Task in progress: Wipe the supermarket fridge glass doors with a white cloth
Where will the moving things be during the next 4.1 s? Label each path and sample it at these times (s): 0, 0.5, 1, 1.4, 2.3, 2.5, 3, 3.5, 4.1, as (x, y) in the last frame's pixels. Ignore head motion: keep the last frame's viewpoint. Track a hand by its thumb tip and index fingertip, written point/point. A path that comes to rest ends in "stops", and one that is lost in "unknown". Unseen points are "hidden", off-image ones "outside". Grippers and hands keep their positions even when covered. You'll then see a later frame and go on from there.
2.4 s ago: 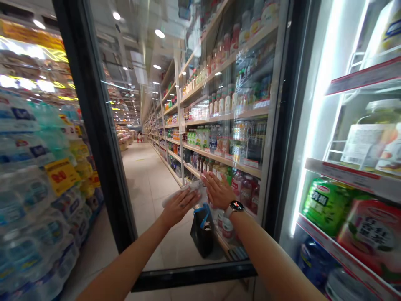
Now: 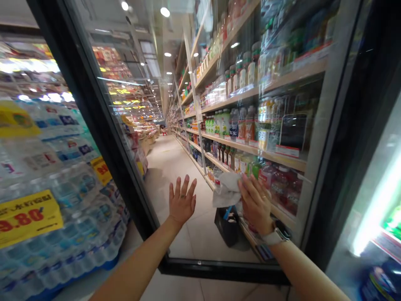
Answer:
white cleaning cloth: (231, 191) (248, 188) (223, 223) (261, 186) (231, 204) (218, 230) (273, 184) (218, 230) (274, 183)
left hand: (194, 195)/(195, 182) (207, 205)/(208, 191) (209, 207)/(213, 194) stops
right hand: (243, 193)/(233, 183) (255, 195)/(251, 183) (233, 227)/(220, 223) (266, 197)/(264, 183) (250, 210)/(240, 200) (230, 234)/(217, 229) (279, 199)/(276, 182) (228, 236)/(216, 233) (277, 200)/(275, 184)

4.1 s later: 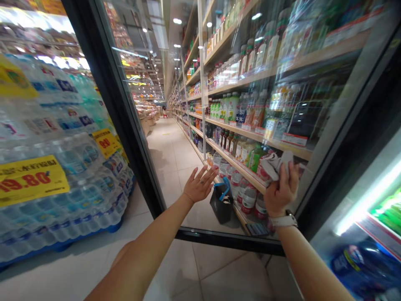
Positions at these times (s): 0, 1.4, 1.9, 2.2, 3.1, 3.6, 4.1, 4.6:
white cleaning cloth: (279, 166) (222, 196) (231, 192) (290, 165) (245, 182) (234, 185) (223, 202) (284, 168)
right hand: (278, 181)/(280, 166) (232, 205)/(220, 200) (240, 196)/(228, 191) (286, 180)/(292, 164) (255, 189)/(245, 180) (245, 196)/(234, 187) (231, 206)/(219, 202) (279, 184)/(285, 169)

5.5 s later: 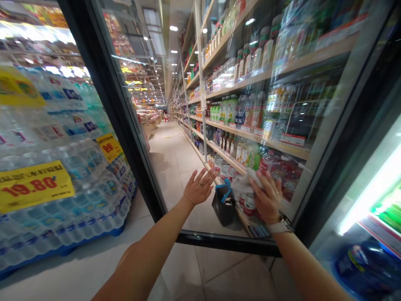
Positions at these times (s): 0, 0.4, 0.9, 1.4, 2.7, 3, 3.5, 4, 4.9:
white cleaning cloth: (247, 183) (277, 171) (218, 217) (303, 167) (298, 168) (233, 186) (220, 204) (289, 167) (253, 178)
right hand: (260, 189)/(250, 180) (278, 187)/(278, 171) (222, 220)/(211, 217) (299, 181)/(306, 165) (296, 182)/(302, 165) (243, 198)/(232, 189) (227, 209)/(216, 205) (290, 183)/(292, 166) (265, 187)/(255, 176)

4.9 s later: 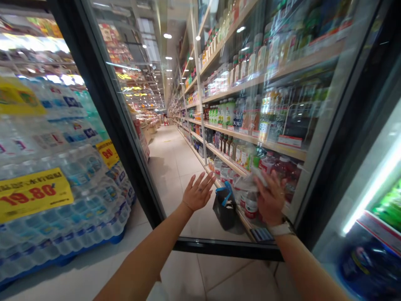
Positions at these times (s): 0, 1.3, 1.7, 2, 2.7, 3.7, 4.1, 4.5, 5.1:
white cleaning cloth: (251, 181) (252, 180) (264, 175) (217, 209) (278, 172) (229, 193) (277, 173) (215, 214) (272, 174)
right hand: (264, 189)/(254, 179) (264, 189)/(255, 178) (269, 190)/(266, 175) (225, 218)/(214, 215) (284, 185)/(278, 170) (240, 200)/(228, 195) (281, 187)/(279, 171) (222, 221)/(212, 219) (281, 186)/(277, 172)

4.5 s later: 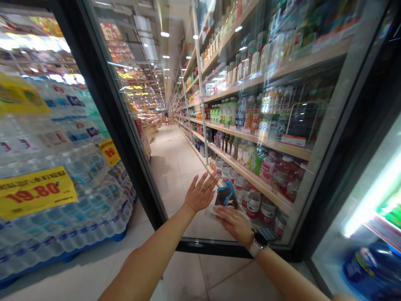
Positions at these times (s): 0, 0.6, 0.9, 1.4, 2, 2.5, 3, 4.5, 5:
white cleaning cloth: (218, 212) (276, 173) (266, 175) (219, 222) (237, 183) (224, 228) (246, 180) (246, 182) (220, 226)
right hand: (224, 220)/(214, 217) (285, 185)/(281, 171) (270, 190)/(267, 176) (219, 229)/(210, 226) (248, 193)/(237, 185) (217, 235)/(209, 232) (257, 187)/(246, 177) (252, 193)/(244, 182) (216, 233)/(209, 229)

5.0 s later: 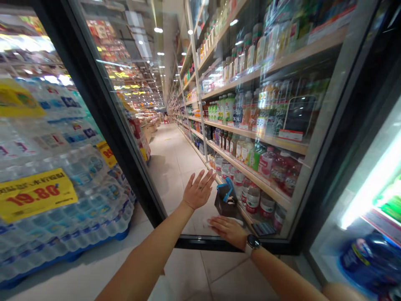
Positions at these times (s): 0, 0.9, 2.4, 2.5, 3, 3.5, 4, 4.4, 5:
white cleaning cloth: (219, 222) (218, 212) (217, 215) (219, 202) (246, 176) (217, 210) (277, 170) (216, 208) (248, 177)
right hand: (215, 230)/(208, 226) (220, 219)/(211, 215) (219, 220)/(210, 217) (226, 208)/(216, 205) (255, 188)/(245, 176) (222, 216)/(211, 214) (283, 182)/(282, 165) (224, 214)/(211, 210) (259, 187)/(249, 177)

